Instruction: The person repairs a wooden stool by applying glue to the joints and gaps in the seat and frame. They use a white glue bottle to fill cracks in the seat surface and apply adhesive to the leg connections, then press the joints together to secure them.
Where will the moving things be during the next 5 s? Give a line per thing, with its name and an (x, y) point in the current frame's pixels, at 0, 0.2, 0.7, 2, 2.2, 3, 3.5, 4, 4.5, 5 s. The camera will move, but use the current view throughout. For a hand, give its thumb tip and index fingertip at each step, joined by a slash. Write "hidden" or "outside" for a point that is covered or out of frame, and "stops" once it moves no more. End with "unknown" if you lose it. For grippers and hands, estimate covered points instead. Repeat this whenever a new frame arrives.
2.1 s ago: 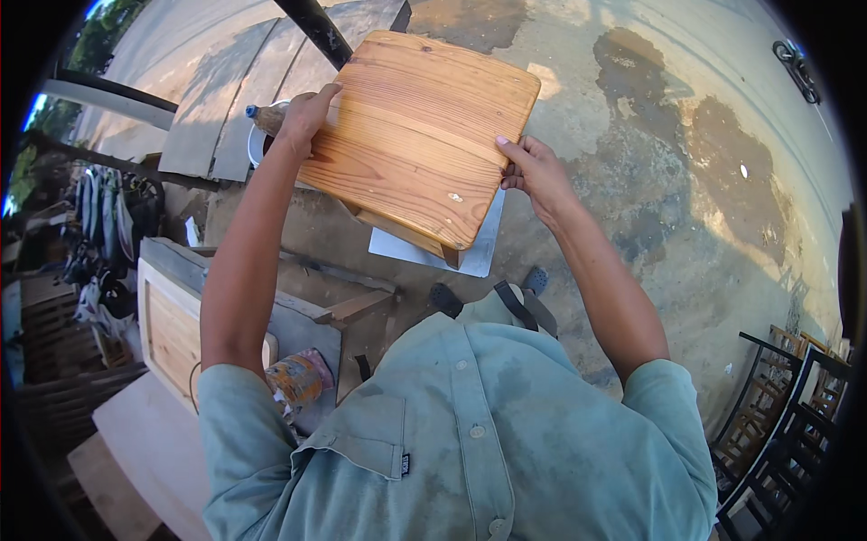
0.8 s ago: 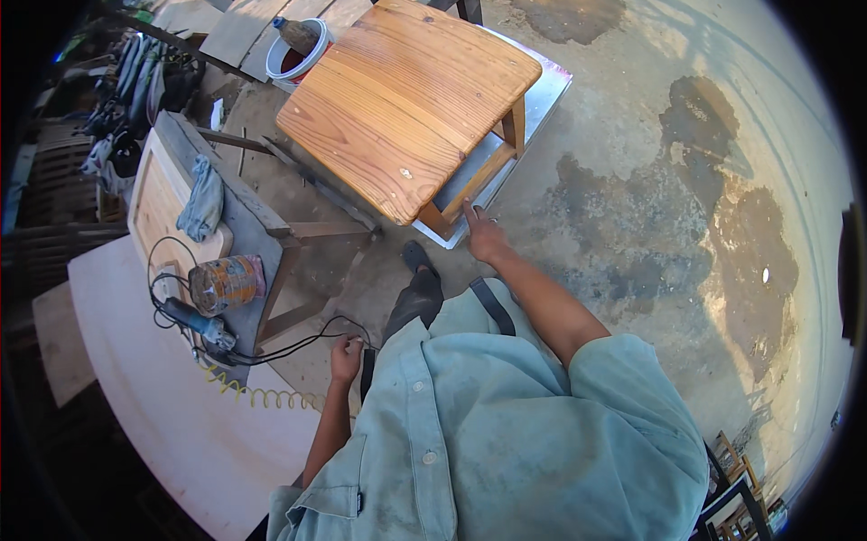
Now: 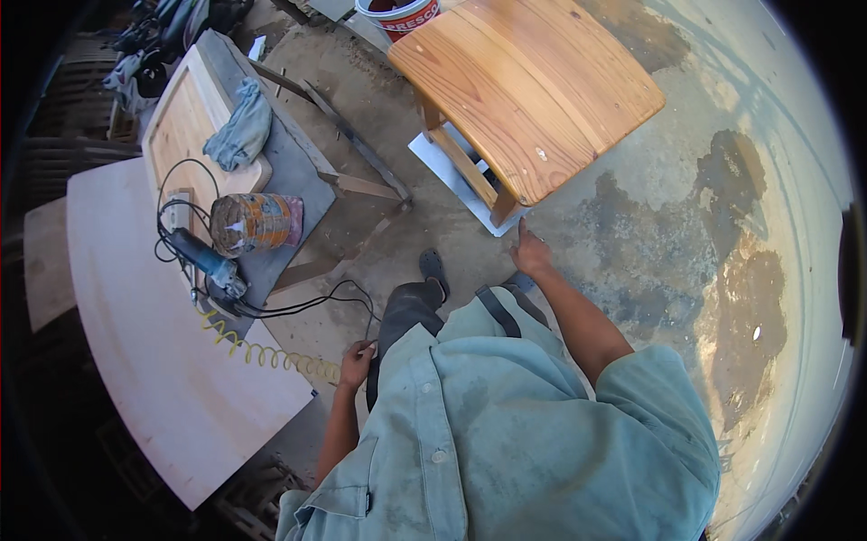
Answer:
round can of sawdust filler: (255, 223) (255, 223) (255, 218) (313, 256) (423, 302) (541, 236) (529, 235) (534, 247) stops
small white glue bottle: hidden hidden (257, 235) (296, 280) (400, 319) (529, 238) (518, 236) (527, 249) stops
left hand: (373, 347)/(371, 344) (363, 325)/(362, 321) (340, 306)/(345, 303) (293, 286)/(291, 263) (398, 329)/(381, 299) (528, 243)/(522, 231) (521, 239)/(512, 229) (523, 208)/(479, 202) (530, 197)/(482, 191) (530, 196)/(481, 188)
right hand: (513, 251)/(528, 216) (500, 262)/(504, 254) (262, 226)/(264, 220) (308, 265)/(314, 261) (416, 313)/(420, 309) (540, 239)/(541, 239) (540, 223)/(539, 219) (539, 195)/(536, 187) (528, 190)/(520, 185) (539, 207)/(522, 190)

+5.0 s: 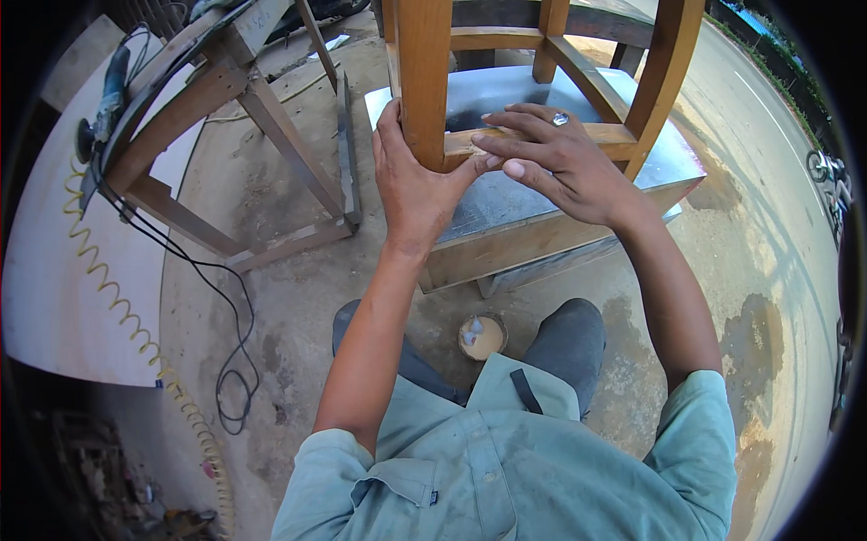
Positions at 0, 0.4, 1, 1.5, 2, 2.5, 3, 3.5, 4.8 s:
right hand: (506, 170)/(484, 142) (511, 168)/(477, 138) (504, 153)/(477, 134) (512, 136)/(478, 133) (509, 141)/(475, 133) (529, 143)/(489, 121) (525, 148)/(492, 126) (511, 157)/(480, 137) (486, 340)/(486, 338)

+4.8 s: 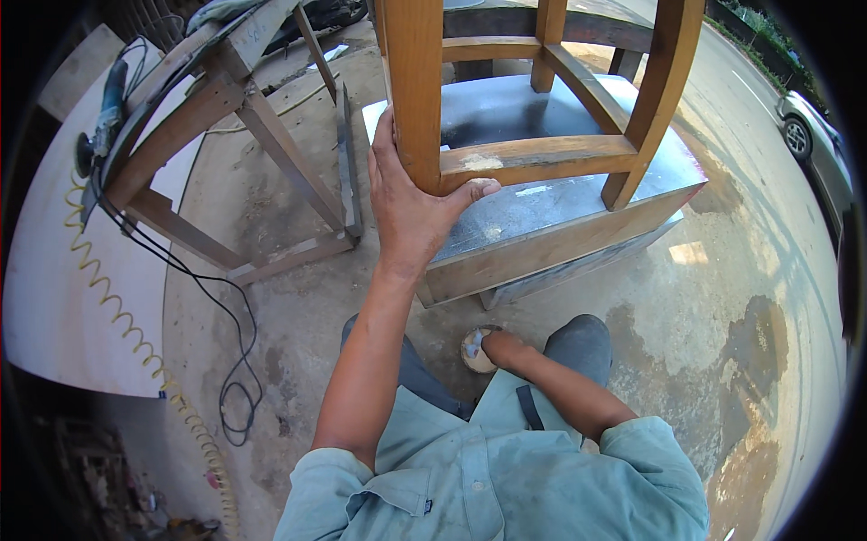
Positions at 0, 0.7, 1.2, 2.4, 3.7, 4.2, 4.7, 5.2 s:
left hand: (499, 190)/(392, 115) (510, 184)/(374, 118) (525, 180)/(380, 117) (520, 171)/(379, 110) stops
right hand: (488, 353)/(488, 350) (480, 356)/(479, 355) (480, 356)/(477, 355) (514, 160)/(509, 153) unknown

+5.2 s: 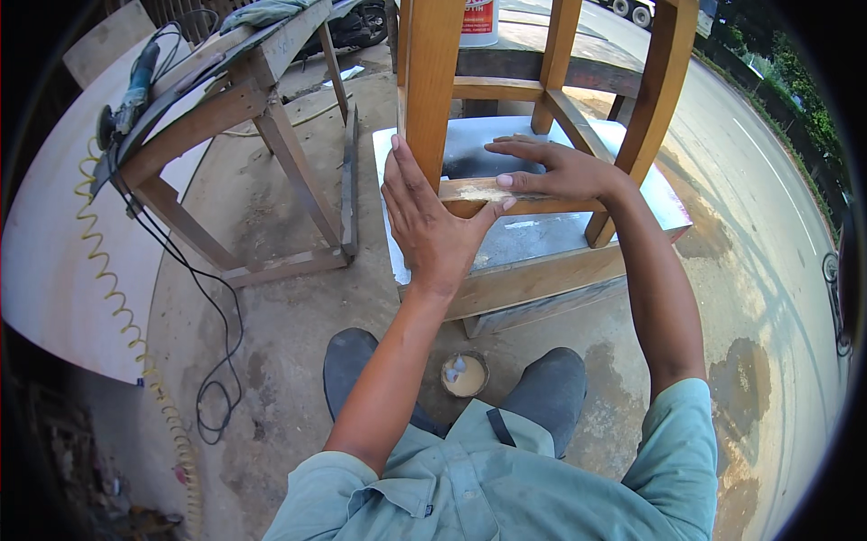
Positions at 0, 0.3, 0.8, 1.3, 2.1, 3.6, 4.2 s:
small white glue bottle: (451, 373) (451, 373) (451, 373) (451, 373) (451, 373) (453, 367) (446, 212)
left hand: (510, 206)/(393, 140) (512, 206)/(393, 140) (509, 212)/(393, 140) (505, 210)/(395, 136) (504, 210)/(399, 137) (304, 350)/(288, 334) (401, 246)/(404, 232)

